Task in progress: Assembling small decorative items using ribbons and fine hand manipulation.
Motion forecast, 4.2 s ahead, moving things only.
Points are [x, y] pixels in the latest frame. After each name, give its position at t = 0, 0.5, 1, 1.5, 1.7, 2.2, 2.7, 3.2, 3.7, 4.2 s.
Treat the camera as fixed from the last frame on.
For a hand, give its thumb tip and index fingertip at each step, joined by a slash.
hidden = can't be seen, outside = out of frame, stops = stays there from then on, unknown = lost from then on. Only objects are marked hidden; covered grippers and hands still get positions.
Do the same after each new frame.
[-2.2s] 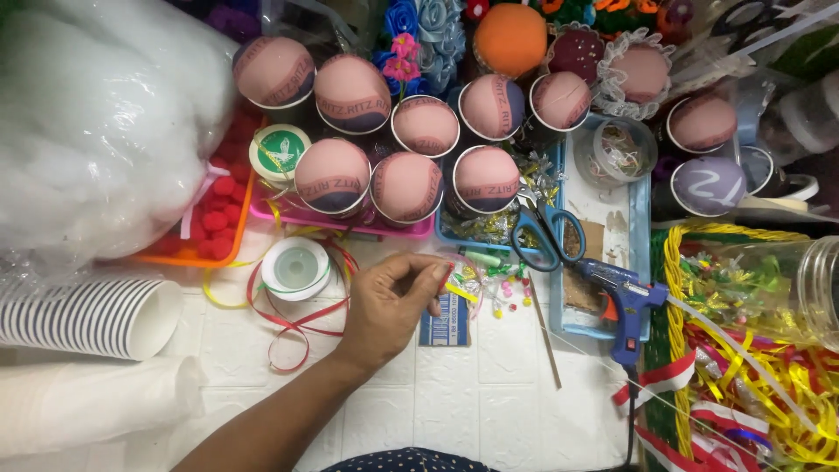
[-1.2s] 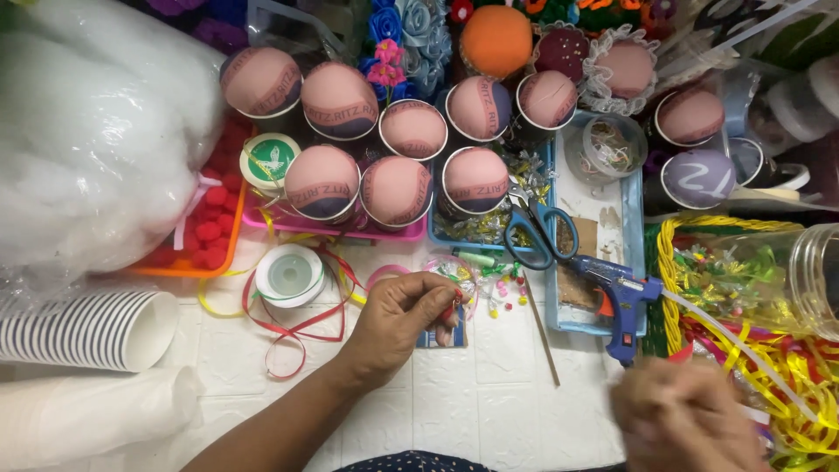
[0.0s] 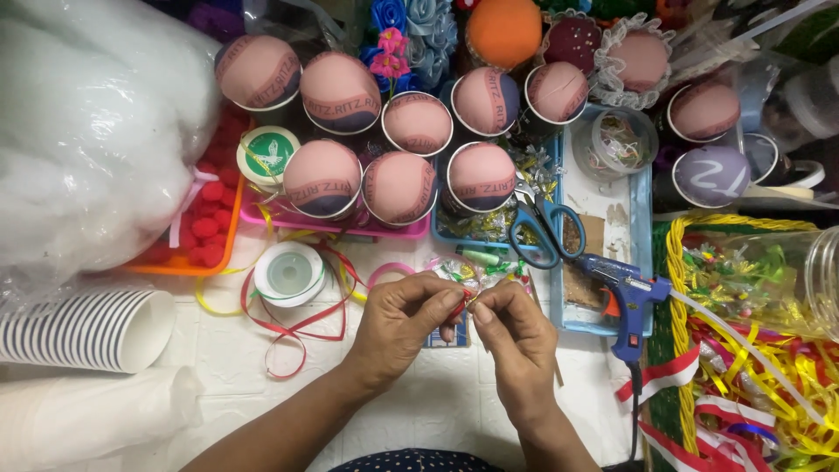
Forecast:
right hand: [477, 308]/[475, 319] [478, 306]/[474, 318] [479, 307]/[476, 320] [479, 304]/[474, 317] [479, 305]/[475, 317] [480, 304]/[476, 317] [482, 305]/[476, 317] [468, 298]/[463, 307] [473, 305]/[463, 311] [466, 302]/[460, 315]

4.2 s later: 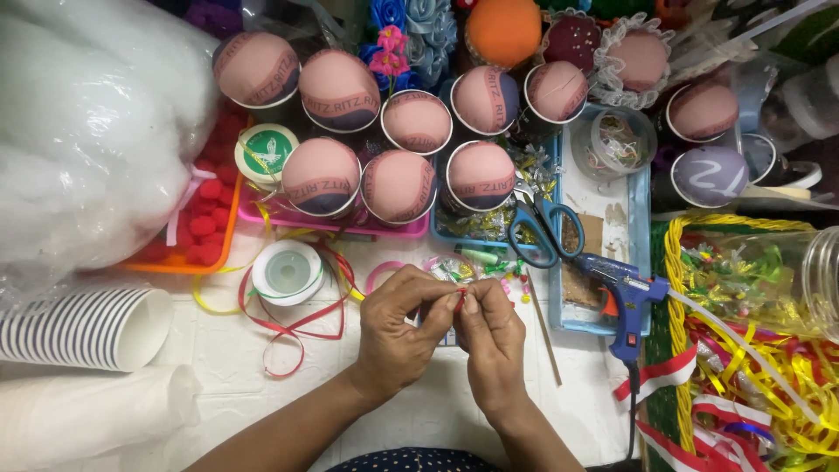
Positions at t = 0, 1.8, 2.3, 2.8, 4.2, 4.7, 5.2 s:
small red ribbon piece: [461, 299] [452, 272] [479, 305] [472, 301] [466, 297] stops
left hand: [454, 296]/[462, 291] [445, 277]/[455, 273] [467, 306]/[478, 306] [464, 305]/[471, 307] [459, 295]/[463, 305] [457, 296]/[465, 304] [463, 300]/[464, 310]

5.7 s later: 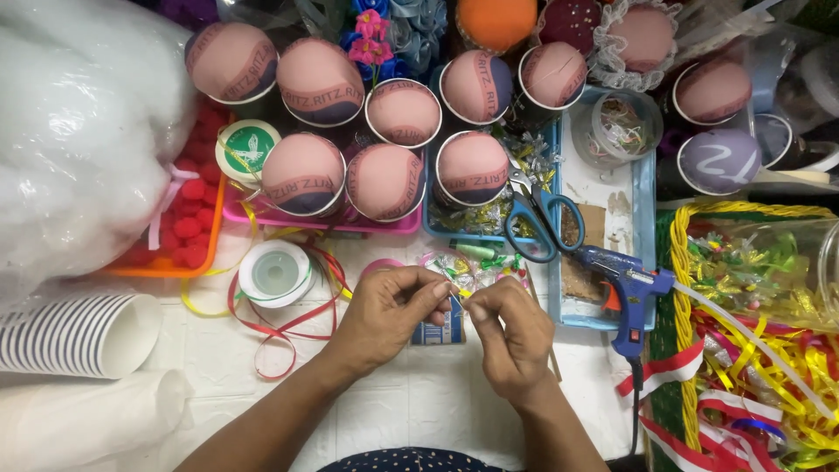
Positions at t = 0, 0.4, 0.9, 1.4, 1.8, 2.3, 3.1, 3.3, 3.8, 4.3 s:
small red ribbon piece: [446, 285] [448, 277] [453, 277] [477, 250] [485, 224] [470, 220] [479, 236] [482, 240] [484, 241] [478, 234]
sewing needle with white thread: [459, 298] [448, 292] [470, 283] [515, 247] [516, 216] [500, 200] [486, 227] [488, 229] [491, 231] [485, 227]
left hand: [446, 287]/[452, 294] [445, 282]/[454, 277] [450, 278]/[465, 267] [462, 243]/[477, 230] [482, 234]/[492, 220] [461, 230]/[475, 222] [476, 250]/[488, 250] [469, 247]/[480, 252] [473, 251]/[486, 245] [463, 242]/[480, 241]
right hand: [476, 304]/[468, 307] [449, 297]/[449, 294] [483, 282]/[476, 309] [532, 240]/[523, 268] [530, 219]/[517, 241] [530, 202]/[504, 199] [494, 227]/[495, 241] [498, 225]/[501, 241] [502, 220]/[498, 239] [496, 224]/[480, 231]

